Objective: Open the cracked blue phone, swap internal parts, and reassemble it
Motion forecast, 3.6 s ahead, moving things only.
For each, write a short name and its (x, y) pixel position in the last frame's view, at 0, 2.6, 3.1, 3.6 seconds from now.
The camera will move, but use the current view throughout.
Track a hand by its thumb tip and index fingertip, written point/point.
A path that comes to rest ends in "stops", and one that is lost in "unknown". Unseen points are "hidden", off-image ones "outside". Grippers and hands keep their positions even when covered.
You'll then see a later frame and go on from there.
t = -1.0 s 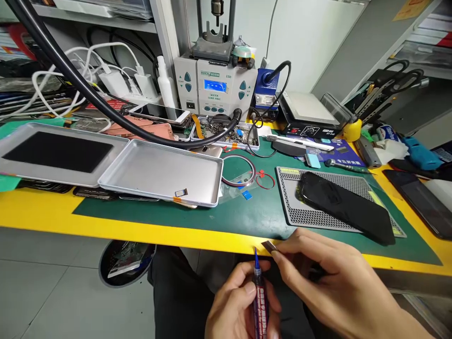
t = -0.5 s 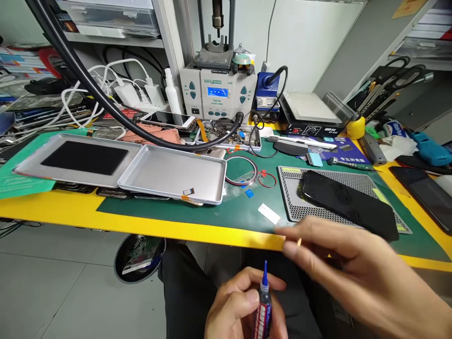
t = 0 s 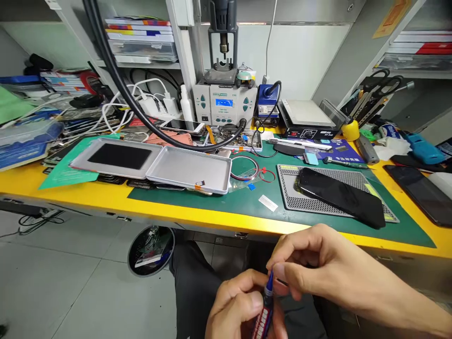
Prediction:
glue syringe with purple label and blue tip: (265, 316) hidden hidden (321, 235)
translucent white syringe plunger: hidden hidden (417, 117) outside
right hand: (271, 277)/(273, 287) (376, 118)/(379, 120) (446, 101)/(442, 108) outside

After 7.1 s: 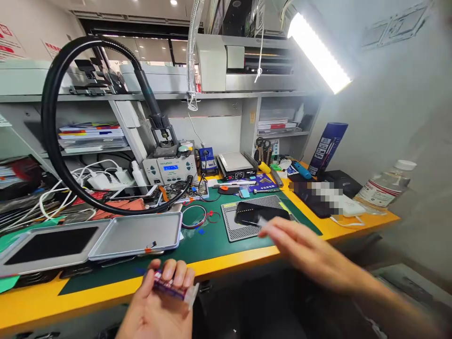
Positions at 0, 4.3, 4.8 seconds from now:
glue syringe with purple label and blue tip: (171, 287) hidden (277, 178)
black-screen smartphone: (260, 213) (234, 199) (233, 203)
left hand: (162, 263)/(161, 262) (222, 168)/(252, 182) (226, 174)/(249, 188)

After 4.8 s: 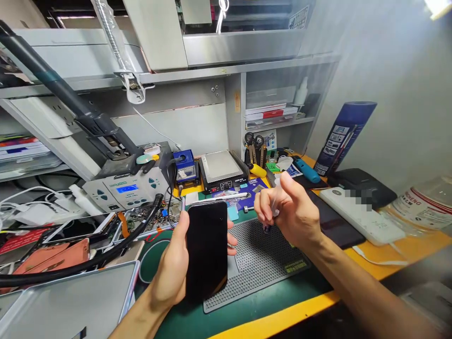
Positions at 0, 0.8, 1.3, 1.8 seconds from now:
glue syringe with purple label and blue tip: (268, 224) (280, 192) stops
translucent white syringe plunger: (278, 191) (326, 146) (329, 145) (331, 146)
black-screen smartphone: (207, 250) (211, 261) (215, 270) (219, 272)
left hand: (188, 210)/(229, 224) (194, 213)/(234, 229) (200, 218)/(245, 242) (204, 222)/(251, 252)
right hand: (282, 170)/(273, 221) (339, 128)/(321, 169) (339, 130)/(327, 165) (342, 131)/(330, 166)

